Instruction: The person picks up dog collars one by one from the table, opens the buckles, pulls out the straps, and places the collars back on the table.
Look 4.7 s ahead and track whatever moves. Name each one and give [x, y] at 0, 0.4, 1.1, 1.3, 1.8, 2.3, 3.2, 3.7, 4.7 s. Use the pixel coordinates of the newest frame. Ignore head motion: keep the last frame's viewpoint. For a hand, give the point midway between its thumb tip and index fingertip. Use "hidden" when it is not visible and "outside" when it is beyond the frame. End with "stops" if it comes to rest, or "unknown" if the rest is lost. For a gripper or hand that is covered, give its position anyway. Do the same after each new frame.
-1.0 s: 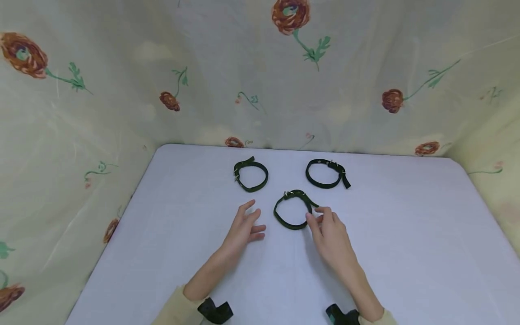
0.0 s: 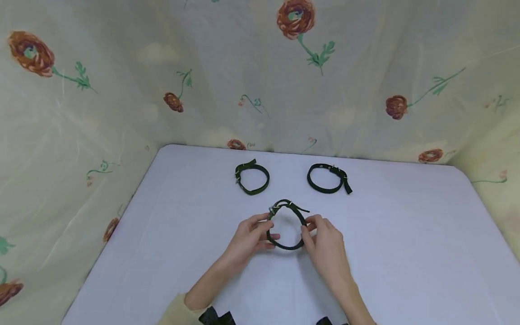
dark green dog collar: [286, 226] [285, 231] [284, 238] [285, 241] [289, 247] [291, 247] [289, 247] [287, 247] [290, 240]
left hand: [280, 214] [280, 218] [285, 219] [289, 224] [293, 229] [289, 228] [291, 230] [279, 223] [297, 232]
right hand: [312, 220] [309, 226] [306, 221] [297, 224] [296, 229] [295, 231] [292, 233] [293, 231] [297, 227]

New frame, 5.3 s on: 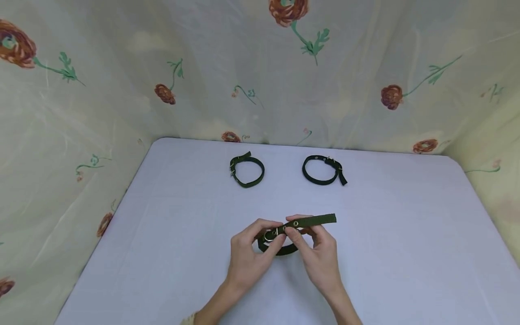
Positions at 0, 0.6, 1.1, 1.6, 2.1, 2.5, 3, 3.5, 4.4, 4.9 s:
dark green dog collar: [283, 236] [282, 244] [285, 248] [286, 245] [287, 244] [287, 246] [285, 252] [285, 255] [298, 255] [299, 236]
left hand: [291, 225] [289, 223] [287, 222] [286, 228] [286, 227] [283, 223] [287, 223] [288, 225] [246, 222] [242, 214]
right hand: [295, 220] [289, 227] [289, 228] [298, 220] [305, 215] [309, 213] [303, 216] [307, 214] [369, 200] [390, 209]

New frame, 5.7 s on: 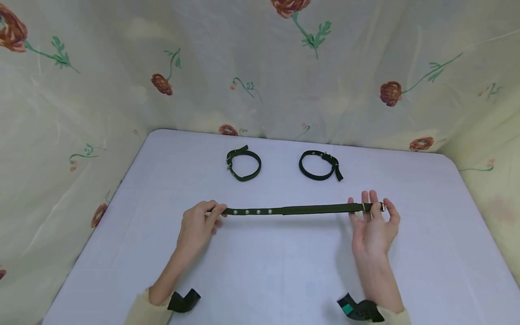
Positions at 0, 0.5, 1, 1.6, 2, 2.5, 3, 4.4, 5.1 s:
dark green dog collar: [296, 210] [284, 205] stops
dark green dog collar: [244, 164] [244, 164] [244, 164] [244, 164] [244, 164] [245, 163] [249, 168] [266, 226] [272, 227]
left hand: [239, 208] [227, 196] [227, 192] [226, 183] [238, 164] [239, 160] [244, 169] [263, 211] [274, 214]
right hand: [384, 195] [353, 197] [352, 202] [351, 195] [292, 170] [268, 164] [273, 168] [280, 214] [281, 215]

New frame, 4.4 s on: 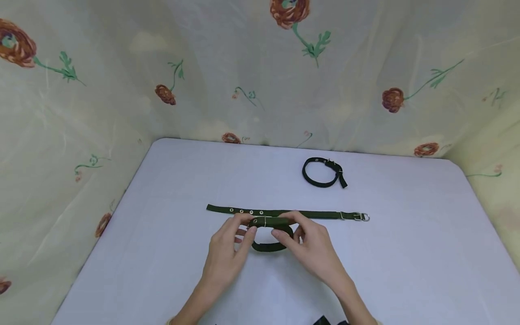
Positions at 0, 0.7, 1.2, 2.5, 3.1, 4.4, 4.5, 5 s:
dark green dog collar: [269, 234] [275, 236] [280, 234] [282, 232] [287, 229] [273, 238] [271, 240] [270, 246]
left hand: [266, 219] [277, 222] [276, 219] [282, 218] [288, 221] [289, 222] [288, 221] [282, 218]
right hand: [283, 222] [284, 223] [288, 218] [291, 220] [299, 221] [291, 216] [288, 217] [283, 222]

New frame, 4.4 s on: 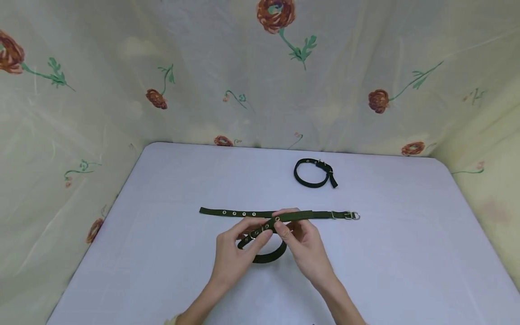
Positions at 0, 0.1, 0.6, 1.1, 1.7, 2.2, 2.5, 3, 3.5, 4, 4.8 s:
dark green dog collar: [265, 238] [263, 239] [262, 246] [264, 255] [271, 258] [268, 253] [268, 252] [269, 244] [270, 243] [269, 248] [270, 250]
left hand: [280, 221] [279, 221] [273, 218] [278, 223] [276, 223] [272, 220] [274, 221] [274, 230] [272, 227] [272, 226] [269, 223]
right hand: [282, 216] [279, 217] [274, 222] [275, 228] [276, 231] [275, 230] [277, 229] [280, 222] [288, 215] [284, 218] [288, 213]

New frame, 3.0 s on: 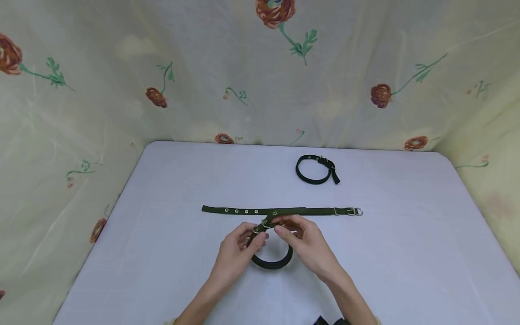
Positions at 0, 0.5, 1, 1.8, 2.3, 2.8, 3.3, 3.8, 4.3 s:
dark green dog collar: [271, 242] [272, 241] [271, 246] [273, 248] [276, 252] [285, 231] [278, 228] stops
left hand: [276, 227] [274, 224] [274, 224] [271, 221] [268, 221] [223, 209] [214, 217] [220, 216] [218, 218]
right hand: [282, 219] [290, 213] [286, 216] [290, 211] [301, 206] [366, 194] [353, 214] stops

